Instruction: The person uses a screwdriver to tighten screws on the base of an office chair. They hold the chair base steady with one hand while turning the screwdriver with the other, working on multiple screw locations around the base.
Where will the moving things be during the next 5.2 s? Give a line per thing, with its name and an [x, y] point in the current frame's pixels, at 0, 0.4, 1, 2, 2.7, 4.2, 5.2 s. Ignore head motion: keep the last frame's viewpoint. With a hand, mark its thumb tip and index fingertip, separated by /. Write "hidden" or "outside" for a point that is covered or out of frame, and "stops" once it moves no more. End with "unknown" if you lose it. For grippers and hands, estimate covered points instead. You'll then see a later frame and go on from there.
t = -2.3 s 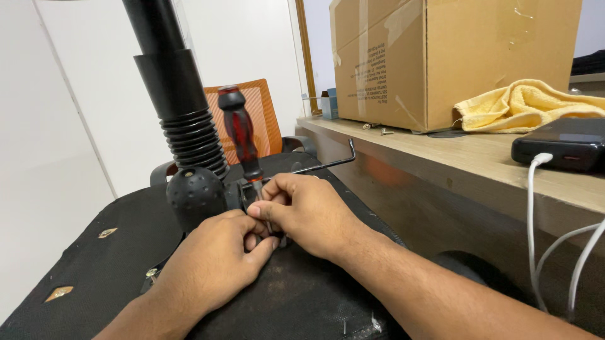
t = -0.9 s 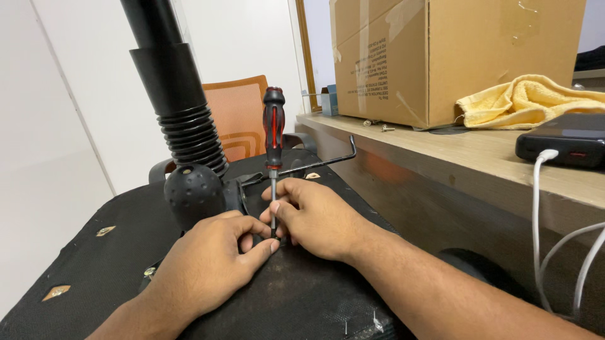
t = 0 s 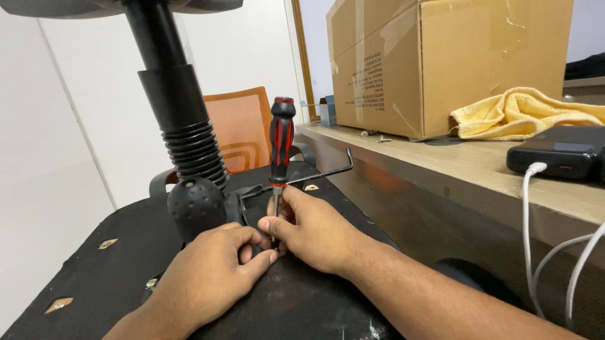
red and black screwdriver: [279, 168] [274, 166] [256, 167] [258, 171] [287, 168] [263, 169] [263, 170]
left hand: [277, 259]/[260, 260] [276, 257]/[259, 258] [273, 255]/[246, 265] [277, 250]/[263, 248] [275, 251]/[269, 248] [275, 246]/[266, 256] [283, 249]/[257, 265]
right hand: [262, 221]/[273, 219] [264, 222]/[277, 228] [264, 228]/[272, 234] [265, 224]/[266, 225] [276, 214]/[279, 223] [263, 210]/[261, 216] [256, 219]/[272, 225]

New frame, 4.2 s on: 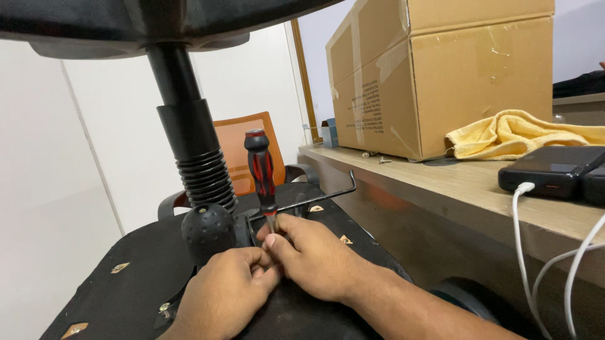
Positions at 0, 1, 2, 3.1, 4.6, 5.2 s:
left hand: [280, 271]/[270, 281] [287, 274]/[262, 291] [289, 272]/[270, 277] [284, 273]/[270, 275] [277, 279]/[257, 288] [278, 277]/[259, 289]
right hand: [267, 237]/[265, 242] [260, 245]/[276, 251] [263, 240]/[277, 249] [259, 239]/[279, 253] [263, 255]/[279, 256] [266, 252]/[275, 253]

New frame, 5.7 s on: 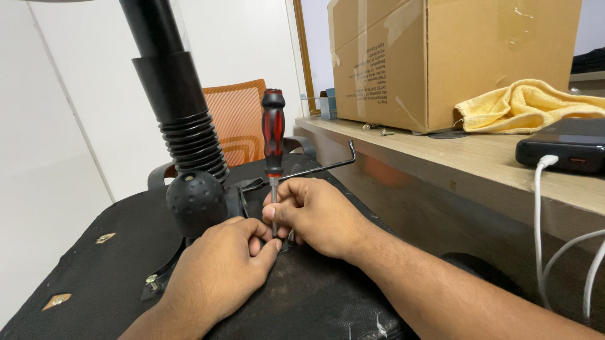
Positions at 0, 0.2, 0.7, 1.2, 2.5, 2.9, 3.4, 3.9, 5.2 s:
red and black screwdriver: [273, 161] [269, 161] [260, 165] [282, 162] [288, 162] [278, 163] [287, 163] [288, 162] [274, 162]
left hand: [278, 248]/[264, 249] [278, 248]/[255, 258] [276, 249]/[257, 258] [278, 249]/[267, 248] [279, 250]/[263, 253] [267, 246]/[266, 251] [277, 250]/[259, 252] [272, 248]/[257, 256] [270, 245]/[268, 245]
right hand: [265, 208]/[270, 216] [263, 217]/[280, 220] [262, 217]/[274, 219] [270, 211]/[280, 216] [267, 209]/[270, 213] [260, 215]/[282, 220] [267, 219]/[279, 218] [270, 218]/[284, 219] [267, 207]/[270, 219]

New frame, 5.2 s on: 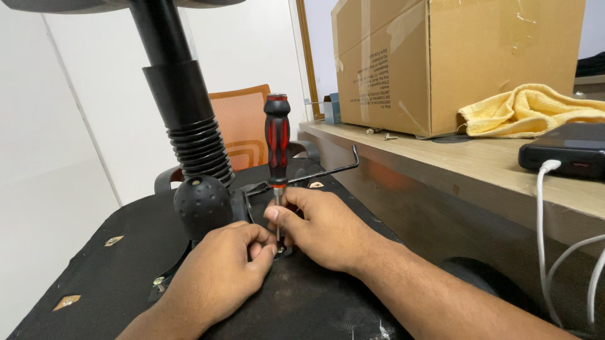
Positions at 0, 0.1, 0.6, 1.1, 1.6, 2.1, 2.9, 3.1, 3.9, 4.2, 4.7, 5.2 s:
red and black screwdriver: [278, 168] [274, 169] [274, 168] [280, 170] [271, 169] [287, 170] [290, 169] [288, 170] [279, 169] [270, 171] [282, 170] [294, 171]
right hand: [271, 212]/[274, 224] [268, 217]/[280, 227] [262, 217]/[287, 223] [269, 217]/[287, 222] [273, 217]/[282, 222] [274, 220]/[288, 221] [275, 207]/[274, 208] [274, 216]/[288, 220] [277, 207]/[274, 212] [269, 218]/[279, 220] [271, 213]/[280, 217] [269, 214]/[276, 215]

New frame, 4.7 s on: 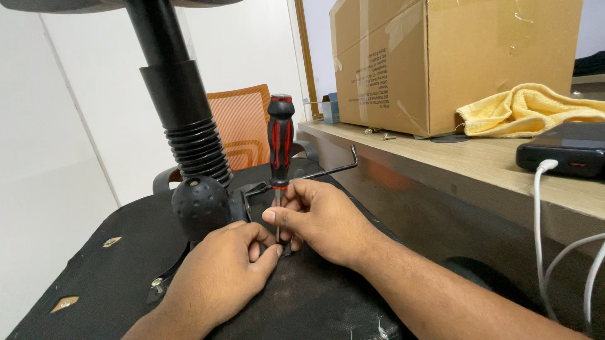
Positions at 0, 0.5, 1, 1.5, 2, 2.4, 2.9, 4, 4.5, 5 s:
red and black screwdriver: [280, 169] [293, 169] [289, 170] [291, 169] [286, 167] [287, 169] [282, 168] [275, 170] [267, 168] [266, 167]
right hand: [269, 212]/[278, 216] [267, 213]/[275, 214] [274, 208]/[282, 212] [270, 211]/[274, 207] [272, 205]/[282, 212] [271, 205]/[279, 211] [269, 205]/[284, 213] [264, 211]/[280, 217] [265, 208]/[265, 217] [263, 207]/[265, 210]

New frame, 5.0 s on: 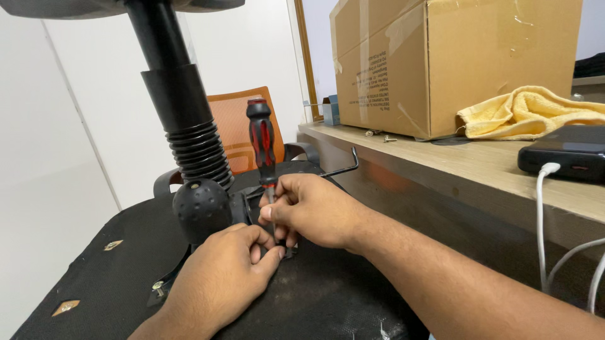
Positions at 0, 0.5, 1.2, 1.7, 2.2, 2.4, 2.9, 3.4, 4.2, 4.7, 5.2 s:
red and black screwdriver: [267, 170] [279, 171] [269, 172] [277, 171] [277, 170] [271, 171] [274, 171] [283, 171] [288, 172] [283, 172] [282, 172]
left hand: [282, 257]/[267, 259] [282, 254]/[268, 254] [280, 256]/[268, 254] [277, 256]/[269, 255] [269, 260]/[272, 257] [274, 257]/[278, 255] [281, 257]/[274, 260] [279, 262]/[274, 253] stops
right hand: [264, 209]/[266, 212] [261, 213]/[277, 217] [266, 215]/[280, 219] [267, 215]/[285, 220] [274, 214]/[270, 220] [265, 219]/[277, 223] [266, 215]/[263, 218] [276, 213]/[270, 217] [271, 218]/[277, 221] [273, 218]/[277, 227] [272, 220]/[277, 229]

